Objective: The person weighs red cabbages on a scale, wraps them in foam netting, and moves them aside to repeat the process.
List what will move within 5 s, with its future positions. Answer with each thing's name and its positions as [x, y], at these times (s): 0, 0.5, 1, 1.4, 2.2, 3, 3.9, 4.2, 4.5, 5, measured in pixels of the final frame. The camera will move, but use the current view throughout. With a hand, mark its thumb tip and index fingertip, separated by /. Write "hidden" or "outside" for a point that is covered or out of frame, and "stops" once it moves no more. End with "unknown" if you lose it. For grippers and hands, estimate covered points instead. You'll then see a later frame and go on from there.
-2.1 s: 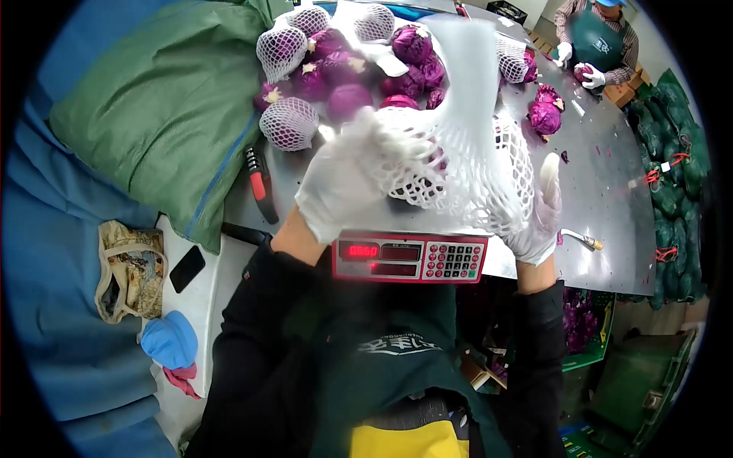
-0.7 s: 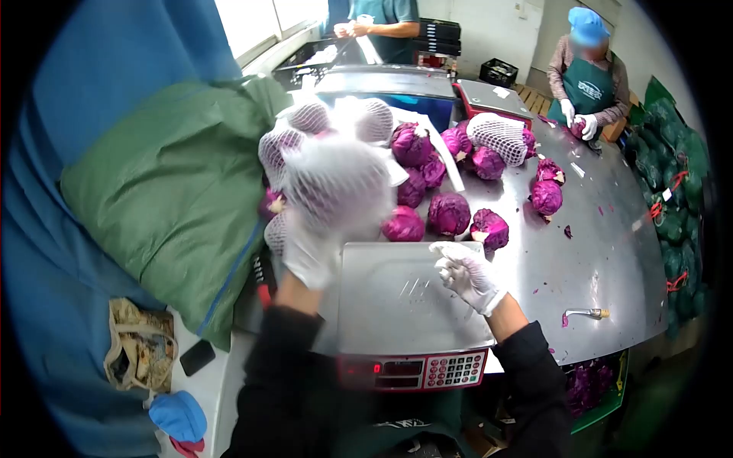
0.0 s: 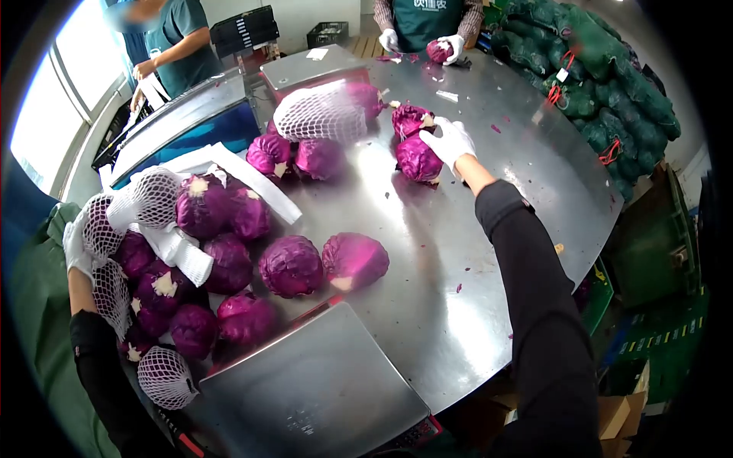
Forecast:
bright magenta cabbage: [418, 159] [432, 167] outside outside outside [358, 421] [356, 439] [345, 438] [343, 428] [356, 416]
dark purple cabbage: [291, 266] [291, 266] [291, 266] [296, 265] [185, 310] [270, 441] [272, 437] [269, 441] [275, 437] [268, 435]
left hand: [80, 212]/[85, 210] [99, 266]/[82, 248] [206, 345]/[198, 318] [294, 284]/[295, 227] [202, 341]/[157, 283] outside/[250, 440] outside/[216, 416] outside/[218, 422] outside/[250, 429] outside/[218, 402]
right hand: [421, 135]/[434, 119] [422, 164]/[439, 139] outside/[268, 412] outside/[255, 398] outside/[270, 407] [352, 432]/[336, 376] outside/[334, 424] outside/[314, 428] [357, 452]/[306, 426] [347, 424]/[313, 363]

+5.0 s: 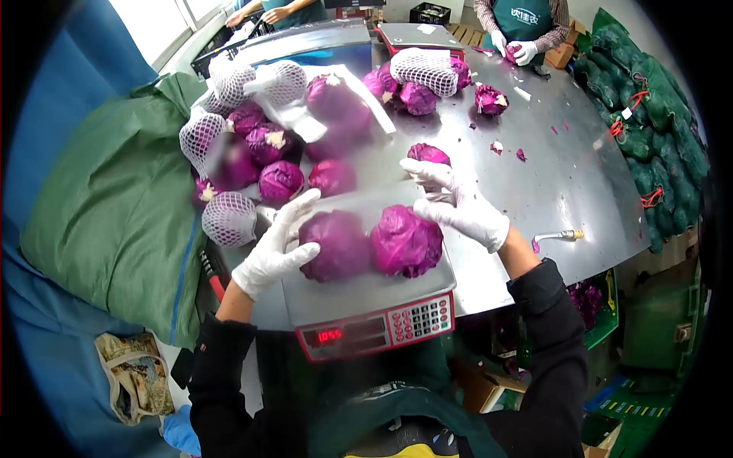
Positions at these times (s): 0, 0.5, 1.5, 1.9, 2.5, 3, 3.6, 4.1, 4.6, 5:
bright magenta cabbage: [405, 242] [405, 242] [405, 242] [405, 242] [405, 242] [405, 242] [405, 242] [404, 216] [415, 250] [417, 263]
dark purple cabbage: [334, 245] [334, 245] [334, 245] [334, 245] [334, 245] [334, 245] [334, 245] [335, 216] [346, 250] [346, 269]
white foam net sleeve: [366, 97] [361, 92] [351, 189] [363, 287] [365, 212] [404, 341] [369, 250] [369, 216] [380, 250] [382, 266]
left hand: [319, 253]/[314, 194] [297, 190]/[296, 174] [236, 183]/[259, 178] [324, 188]/[324, 170] [299, 203]/[321, 197] [314, 346]/[349, 320] [290, 241]/[288, 227] [309, 196]/[329, 175] [331, 235]/[316, 164] [339, 291]/[327, 229]
right hand: [417, 211]/[408, 168] [385, 132]/[391, 125] [471, 139]/[450, 149] [425, 288]/[399, 276] [390, 276]/[357, 267] [530, 315]/[467, 279] [443, 221]/[445, 205] [430, 195]/[425, 194] [439, 191]/[436, 152] [423, 310]/[456, 233]

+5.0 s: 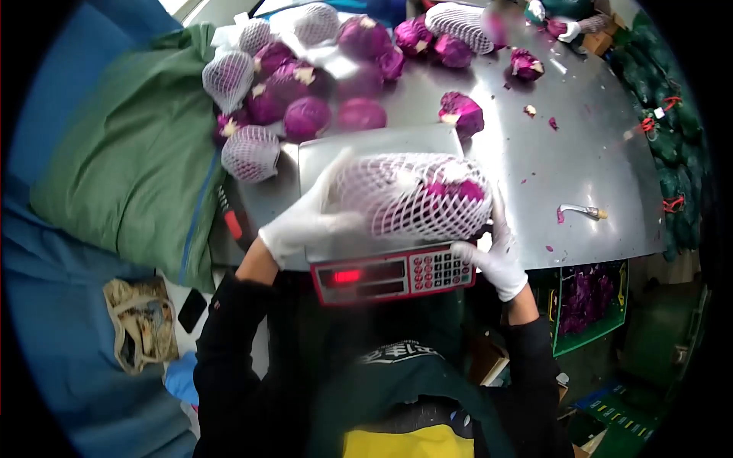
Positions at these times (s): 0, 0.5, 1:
bright magenta cabbage: [450, 198] [423, 72] outside
dark purple cabbage: [373, 197] [344, 81] outside
white foam net sleeve: [412, 197] [383, 76] outside
left hand: [364, 220]/[355, 158] [339, 82]/[334, 57] outside
right hand: [451, 252]/[489, 178] [428, 111]/[459, 64] outside

